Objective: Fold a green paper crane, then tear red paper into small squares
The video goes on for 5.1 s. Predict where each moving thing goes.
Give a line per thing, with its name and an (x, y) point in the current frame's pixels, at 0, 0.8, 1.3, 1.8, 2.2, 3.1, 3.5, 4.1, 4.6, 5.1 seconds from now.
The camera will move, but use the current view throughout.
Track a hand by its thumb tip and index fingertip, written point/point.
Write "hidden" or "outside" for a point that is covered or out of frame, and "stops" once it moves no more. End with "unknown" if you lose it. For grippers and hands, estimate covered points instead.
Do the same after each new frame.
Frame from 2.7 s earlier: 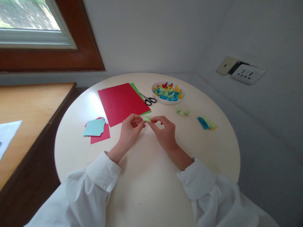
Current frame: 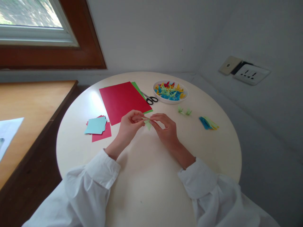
right hand: (151, 121)/(149, 121) (152, 120)/(150, 121) (152, 119)/(150, 120) (151, 120)/(148, 122) (150, 119)/(152, 117) (152, 119)/(152, 121) (151, 119)/(151, 121) (149, 123)/(150, 123) (150, 120)/(153, 120) (151, 119)/(155, 118)

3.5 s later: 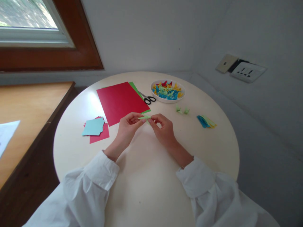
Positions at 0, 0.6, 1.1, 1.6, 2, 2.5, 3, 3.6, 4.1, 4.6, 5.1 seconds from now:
light green folded paper crane: (146, 118) (145, 120) (145, 119) (147, 117) (147, 117) (149, 121) (149, 120) (150, 121) (150, 122) stops
left hand: (148, 120)/(143, 117) (146, 121)/(144, 120) (145, 118)/(142, 116) (144, 120)/(144, 116) (143, 117)/(142, 117) (147, 121)/(146, 123) (145, 120)/(145, 121) (146, 121)/(146, 122) (148, 122)/(147, 122) (146, 124)/(145, 126) (147, 124)/(144, 124)
right hand: (149, 119)/(148, 121) (147, 123)/(148, 123) (147, 120)/(150, 120) (148, 119)/(153, 118) (146, 120)/(150, 114) (146, 122)/(149, 120) (145, 122)/(149, 119) (147, 122)/(149, 121) (148, 120)/(150, 121) stops

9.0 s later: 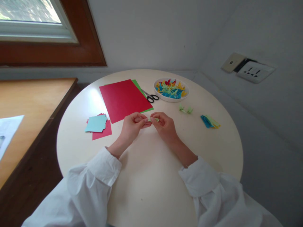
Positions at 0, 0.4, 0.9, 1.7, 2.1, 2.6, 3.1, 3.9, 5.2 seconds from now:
light green folded paper crane: (151, 120) (150, 119) (150, 120) (150, 118) (149, 119) (148, 119) (146, 117) (145, 119) (145, 121)
left hand: (152, 119)/(146, 120) (151, 119)/(146, 120) (152, 119)/(147, 120) (152, 118)/(146, 118) (152, 119)/(146, 119) (151, 121)/(147, 120) (146, 118)/(144, 115) stops

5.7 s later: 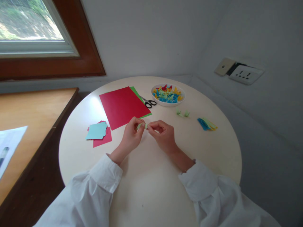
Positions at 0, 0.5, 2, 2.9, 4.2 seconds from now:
right hand: (148, 127)/(149, 128) (149, 124)/(151, 124) (150, 124)/(151, 123) (150, 124)/(149, 124) (149, 125)/(143, 126)

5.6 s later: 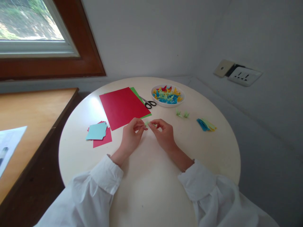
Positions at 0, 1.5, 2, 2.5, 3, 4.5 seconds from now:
right hand: (149, 123)/(149, 125) (148, 123)/(151, 116) (147, 128)/(149, 118) (149, 127)/(151, 128) stops

